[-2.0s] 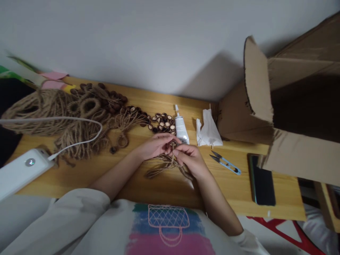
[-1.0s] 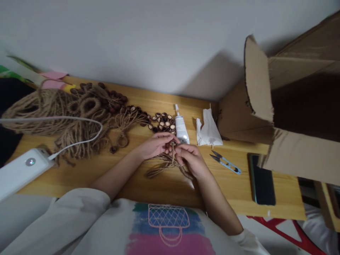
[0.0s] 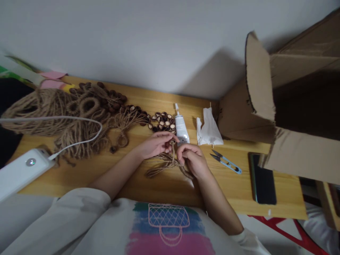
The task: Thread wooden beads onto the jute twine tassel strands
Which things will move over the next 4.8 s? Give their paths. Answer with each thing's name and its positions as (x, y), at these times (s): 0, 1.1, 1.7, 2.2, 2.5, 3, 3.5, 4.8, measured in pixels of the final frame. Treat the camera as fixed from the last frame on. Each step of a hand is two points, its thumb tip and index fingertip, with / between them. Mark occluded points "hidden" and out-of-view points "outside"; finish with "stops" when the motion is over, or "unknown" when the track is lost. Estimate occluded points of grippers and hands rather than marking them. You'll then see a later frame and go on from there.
right hand: (181, 155)/(179, 159) (196, 147)/(198, 153) (197, 143)/(199, 151) (195, 144)/(197, 153) (193, 145)/(195, 153) (190, 145)/(191, 153) (183, 144)/(181, 154) (170, 156)/(168, 155)

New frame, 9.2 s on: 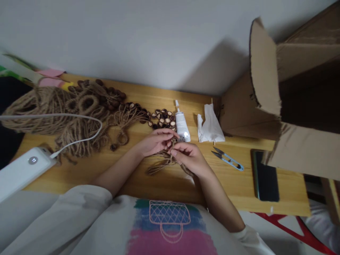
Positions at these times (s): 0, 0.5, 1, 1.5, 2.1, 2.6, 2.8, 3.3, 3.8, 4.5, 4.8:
dark wooden bead: (174, 140) (174, 140) (174, 140) (175, 141) (174, 141) (173, 142) (171, 143) (155, 145) (152, 147) (149, 162) (149, 162)
thin wooden toothpick: (172, 151) (172, 152) (172, 152) (172, 152) (173, 153) (170, 155) (168, 155) (158, 150) (157, 149) (168, 143) (168, 142)
left hand: (175, 136)/(178, 137) (175, 137)/(178, 137) (175, 137)/(177, 138) (175, 139)/(178, 137) (173, 137)/(177, 136) (146, 121)/(149, 128) (150, 131)/(151, 136) (149, 132)/(153, 134) (149, 133)/(152, 136) (151, 134)/(153, 138) (152, 134)/(153, 138)
right hand: (170, 152)/(170, 154) (171, 150)/(170, 154) (172, 149)/(171, 154) (172, 149)/(171, 153) (171, 151)/(171, 153) (169, 151)/(170, 154) (167, 151)/(169, 154) (157, 152)/(159, 157) (156, 150)/(156, 153) (170, 140)/(168, 145) (169, 142)/(168, 146)

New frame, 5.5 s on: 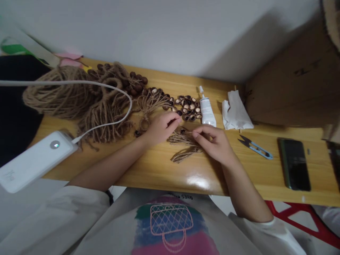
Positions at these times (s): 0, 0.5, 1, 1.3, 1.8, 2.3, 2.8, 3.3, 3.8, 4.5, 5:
thin wooden toothpick: (190, 132) (184, 150) (197, 130) (198, 128) (197, 129) (196, 129) (195, 129) (195, 130) (193, 128) (188, 129) (189, 130)
left hand: (180, 119)/(180, 124) (180, 120)/(180, 124) (180, 120)/(181, 124) (180, 121)/(181, 125) (180, 122)/(181, 126) (181, 122)/(182, 126) (174, 120)/(181, 117) (174, 120)/(181, 119) (175, 125)/(182, 123) (177, 127)/(184, 124) (183, 127)/(184, 128)
right hand: (193, 133)/(192, 139) (189, 150)/(188, 154) (201, 127)/(197, 133) (202, 126)/(199, 130) (200, 127)/(198, 131) (200, 127)/(198, 131) (200, 129)/(197, 130) (203, 130)/(197, 131) (198, 130)/(195, 128) (194, 135)/(191, 130) (193, 135)/(191, 130)

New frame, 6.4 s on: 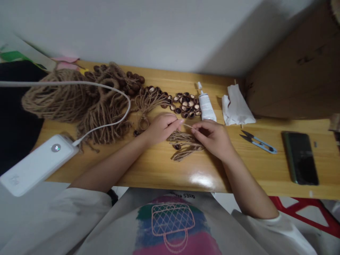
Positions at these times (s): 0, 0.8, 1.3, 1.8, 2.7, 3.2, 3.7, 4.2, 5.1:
left hand: (184, 120)/(180, 132) (185, 126)/(181, 133) (187, 130)/(183, 133) (186, 132)/(182, 135) (184, 131)/(183, 133) (185, 133)/(182, 134) (184, 130)/(182, 134) stops
right hand: (192, 129)/(191, 131) (190, 130)/(186, 128) (188, 130)/(185, 129) (188, 131)/(185, 131) (189, 131)/(188, 133) (188, 133)/(185, 133) (188, 133)/(184, 133) (189, 131)/(186, 133) (189, 130)/(188, 133)

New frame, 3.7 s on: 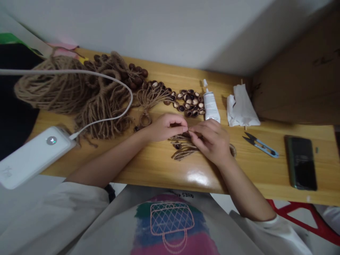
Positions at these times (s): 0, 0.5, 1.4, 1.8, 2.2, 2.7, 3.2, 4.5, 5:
thin wooden toothpick: (189, 130) (190, 129) (190, 128) (189, 129) (188, 130) (189, 129) (192, 126) (206, 128) (249, 131)
left hand: (187, 129)/(185, 133) (188, 128)/(187, 132) (188, 127)/(188, 131) (189, 128)/(187, 132) (188, 128)/(186, 132) (182, 114)/(186, 128) (175, 103)/(180, 112) (209, 131)/(208, 130) (212, 118)/(212, 125)
right hand: (191, 132)/(187, 132) (193, 131)/(190, 132) (192, 129)/(191, 132) (191, 130)/(191, 133) (190, 131)/(190, 134) (192, 131)/(191, 133) (197, 128)/(197, 127) (205, 131)/(203, 130) (248, 141)/(243, 133)

